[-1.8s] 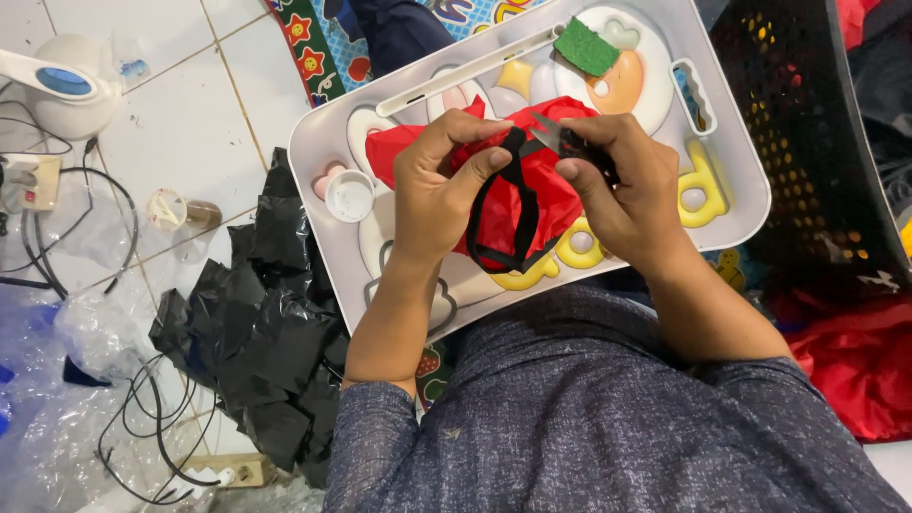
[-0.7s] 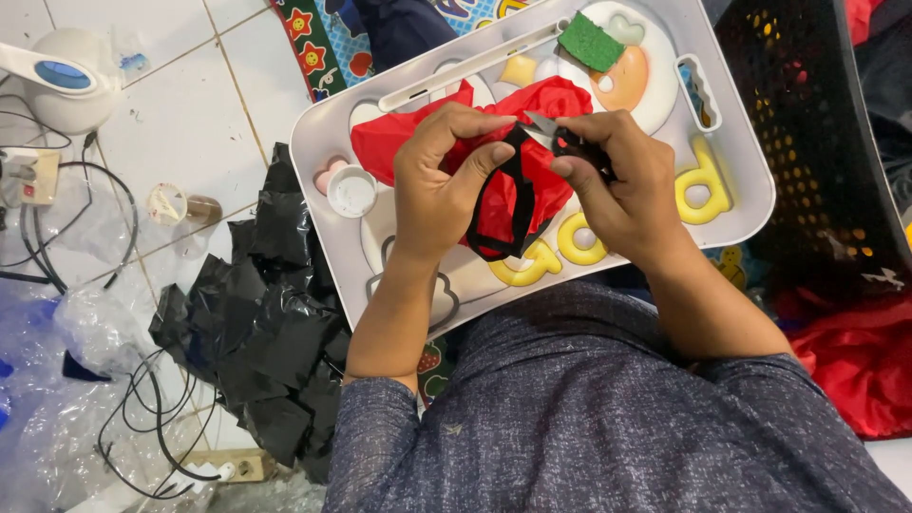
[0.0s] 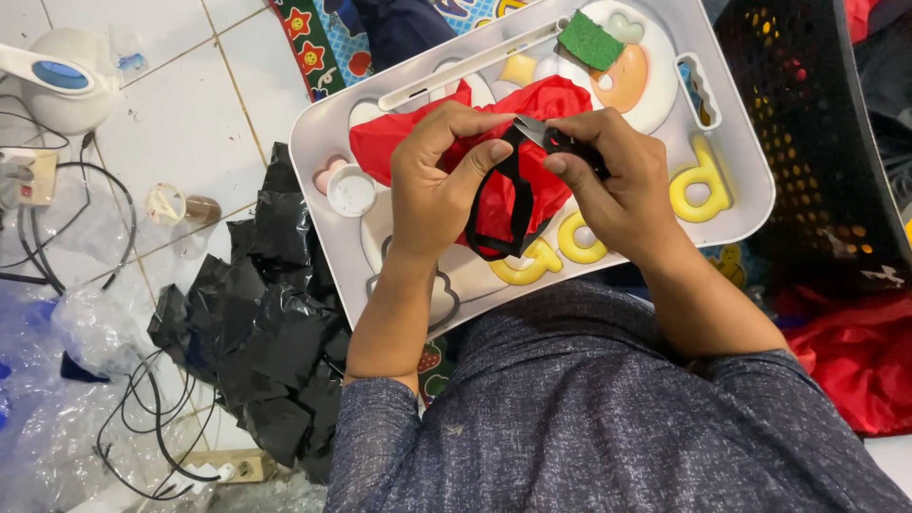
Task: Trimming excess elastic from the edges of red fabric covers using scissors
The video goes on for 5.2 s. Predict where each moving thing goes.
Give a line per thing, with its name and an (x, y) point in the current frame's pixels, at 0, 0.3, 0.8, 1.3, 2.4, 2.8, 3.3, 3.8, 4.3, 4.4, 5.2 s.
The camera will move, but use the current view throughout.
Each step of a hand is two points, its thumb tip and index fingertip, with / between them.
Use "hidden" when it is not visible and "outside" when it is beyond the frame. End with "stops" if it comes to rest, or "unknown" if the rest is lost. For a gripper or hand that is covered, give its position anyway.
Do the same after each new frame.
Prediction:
black thread snips: (556, 140) (559, 142) (557, 142) (557, 144) (559, 152) (581, 134) (562, 147) (546, 146) (544, 145) (554, 147) (564, 149)
left hand: (513, 140)/(513, 119) (514, 140)/(517, 121) (514, 144)/(517, 125) (516, 148)/(519, 130) (519, 159)/(522, 142) (513, 159)/(512, 141) (514, 161)/(501, 139) (504, 152)/(492, 136) (505, 153)/(492, 138) (506, 153)/(491, 141) (510, 154)/(501, 142)
right hand: (549, 152)/(553, 125) (551, 153)/(556, 127) (553, 155)/(552, 127) (551, 153)/(554, 128) (551, 166)/(553, 138) (574, 157)/(578, 130) (548, 161)/(556, 139) (537, 165)/(550, 133) (537, 161)/(547, 133) (545, 159)/(554, 136) (552, 166)/(563, 137)

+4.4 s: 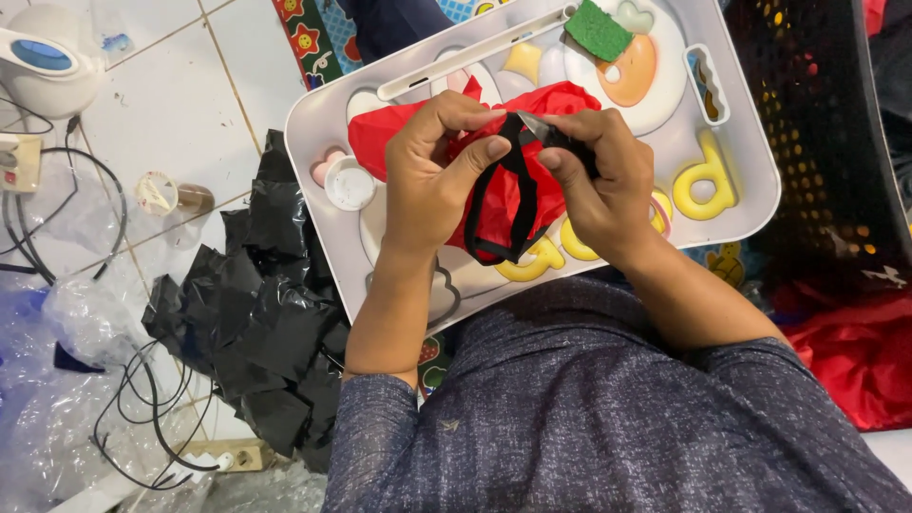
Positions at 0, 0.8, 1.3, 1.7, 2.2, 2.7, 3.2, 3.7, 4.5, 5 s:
red fabric cover with black elastic: (487, 160) (492, 164) (462, 136) (453, 135) (489, 124) (493, 125) (486, 127) (487, 154) (491, 148) (485, 139)
black thread snips: (556, 138) (566, 140) (579, 131) (584, 131) (790, 119) (782, 134) (764, 37) outside outside outside
white cartoon lap table: (532, 160) (532, 160) (532, 160) (532, 160) (527, 151) (522, 157) (509, 156) (534, 186) (541, 173) (526, 167)
left hand: (507, 144)/(493, 131) (512, 144)/(503, 132) (533, 138)/(524, 120) (530, 141)/(517, 120) (471, 62)/(463, 32) (468, 86)/(455, 56) (461, 93)/(448, 68) (462, 126)/(447, 95) (454, 127)/(445, 101) (445, 111)/(425, 72)
right hand: (546, 151)/(555, 127) (553, 158)/(565, 128) (567, 150)/(579, 122) (574, 144)/(584, 122) (772, 132)/(792, 119) (769, 150)/(779, 134) (751, 59)/(767, 39) outside outside outside

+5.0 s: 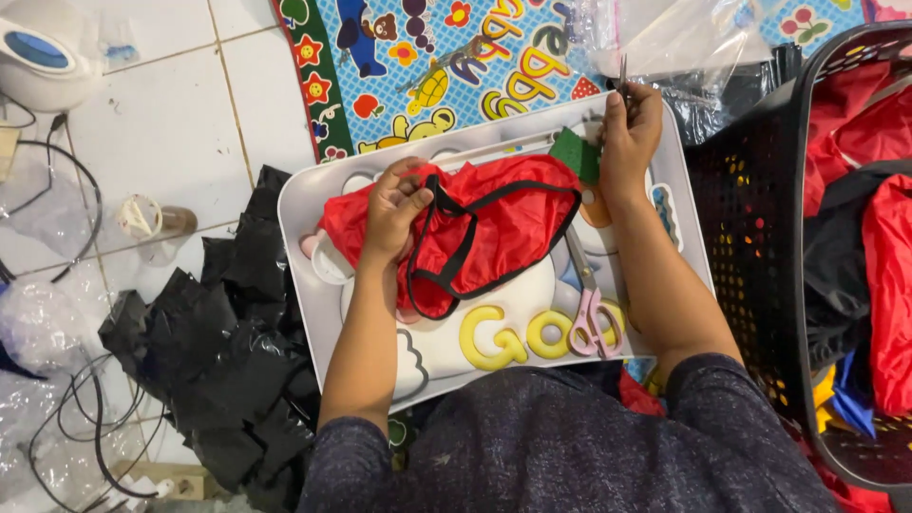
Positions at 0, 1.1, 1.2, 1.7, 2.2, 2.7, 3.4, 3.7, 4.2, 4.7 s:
red fabric cover with black elastic: (463, 228) (403, 231) (404, 233) (410, 225) stops
black thread snips: (624, 86) (482, 246) (485, 245) (503, 243) (499, 245) (501, 243) (495, 246) stops
white cartoon lap table: (492, 254) (464, 208) stops
left hand: (434, 197)/(424, 161) (458, 251)/(438, 221) (458, 252)/(439, 223) (463, 255)/(441, 232) (458, 250)/(440, 237) (459, 252)/(446, 247) (455, 248)/(451, 249) (461, 252)/(452, 250) (465, 256)/(450, 247) (468, 258)/(453, 247)
right hand: (617, 99)/(621, 89) (477, 258)/(480, 233) (478, 255)/(484, 236) (493, 254)/(499, 231) (493, 257)/(500, 232) (496, 256)/(499, 230) (493, 256)/(495, 234) stops

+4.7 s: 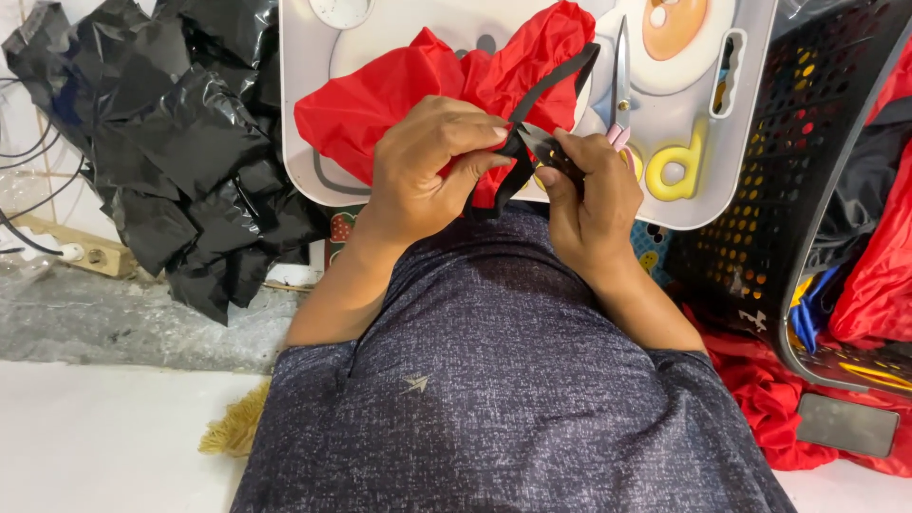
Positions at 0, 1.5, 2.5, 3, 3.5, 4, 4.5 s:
red fabric cover with black elastic: (449, 91) (446, 90) (452, 104) (462, 121) (456, 117) (459, 104) (464, 99)
black thread snips: (550, 151) (585, 147) (564, 102) (562, 110) (539, 128) stops
left hand: (515, 157)/(502, 139) (513, 153)/(503, 127) (479, 143)/(486, 128) (475, 131)/(487, 137) (487, 145)/(455, 135) (509, 147)/(502, 132) (502, 141)/(501, 130)
right hand: (541, 165)/(561, 137) (573, 160)/(594, 130) (526, 125)/(533, 122) (525, 122)/(529, 126) (554, 141)/(543, 108) (540, 150)/(559, 119) (539, 147)/(543, 121)

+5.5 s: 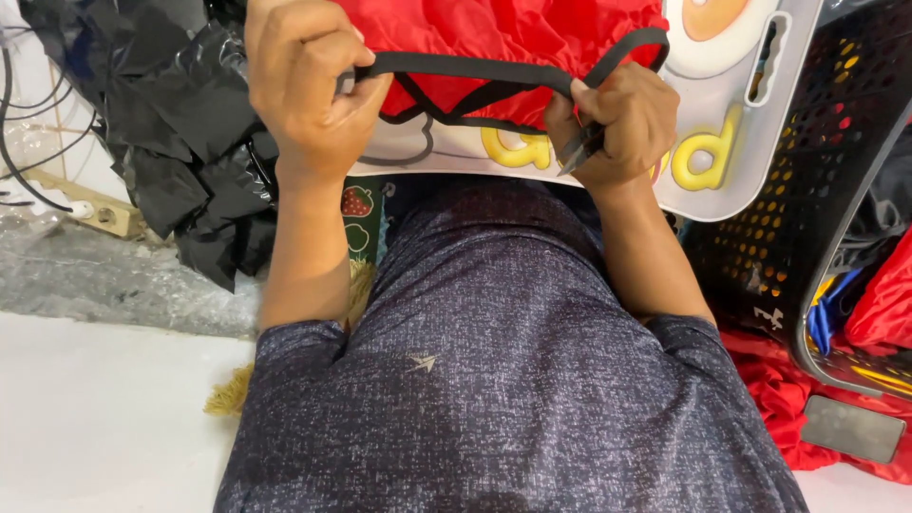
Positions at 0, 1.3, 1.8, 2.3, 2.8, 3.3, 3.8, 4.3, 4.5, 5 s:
black thread snips: (583, 145) (556, 117) (545, 119) (557, 117) (547, 110) (554, 110) (553, 112) (552, 111) (561, 107) (566, 108)
left hand: (374, 38)/(366, 52) (474, 98)/(471, 91) (485, 110)/(471, 95) (486, 99)/(483, 92) (494, 104)/(485, 101) (496, 105)/(489, 107) (496, 103)/(494, 101) (502, 111)/(493, 96) (504, 113)/(493, 89) (493, 108)/(498, 106)
right hand: (563, 79)/(584, 104) (538, 126)/(560, 97) (527, 125)/(550, 105) (536, 127)/(564, 101) (531, 120)/(560, 101) (535, 119)/(562, 97) (534, 120)/(565, 98) (535, 119)/(564, 97) (545, 114)/(570, 99) (552, 116)/(572, 97)

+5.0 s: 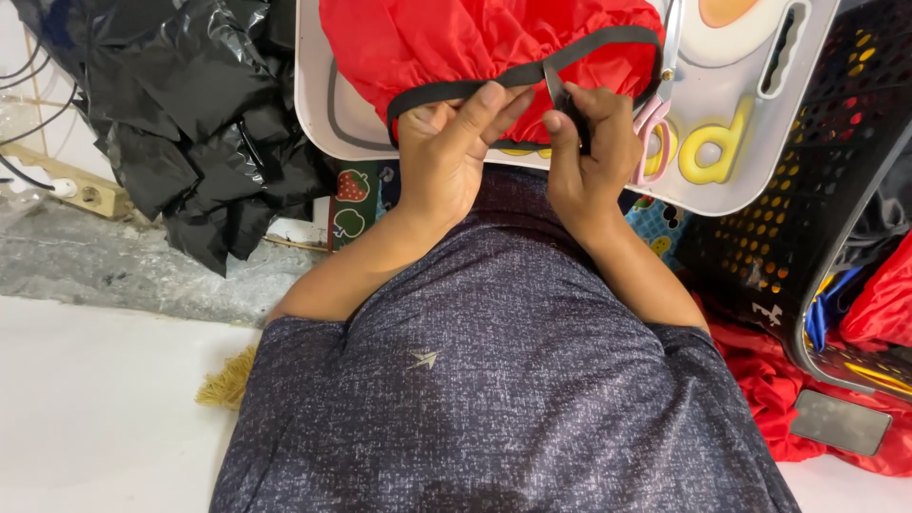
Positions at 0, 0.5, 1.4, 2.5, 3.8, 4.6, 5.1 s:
red fabric cover with black elastic: (492, 51) (489, 53) (489, 52) (540, 55) (495, 62) outside (457, 39)
black thread snips: (567, 103) (548, 111) (598, 117) (803, 23) (772, 19) (664, 77) (774, 129)
white cartoon lap table: (556, 54) (556, 54) (556, 54) (556, 54) (556, 54) (556, 54) (524, 87)
left hand: (494, 100)/(499, 98) (488, 103)/(497, 100) (467, 96)/(498, 115) outside (237, 62)/(246, 2) outside outside
right hand: (553, 110)/(573, 92) (530, 115)/(558, 102) (545, 111)/(597, 75) outside/(752, 16) outside/(722, 23) (646, 74)/(696, 26) (748, 129)/(791, 108)

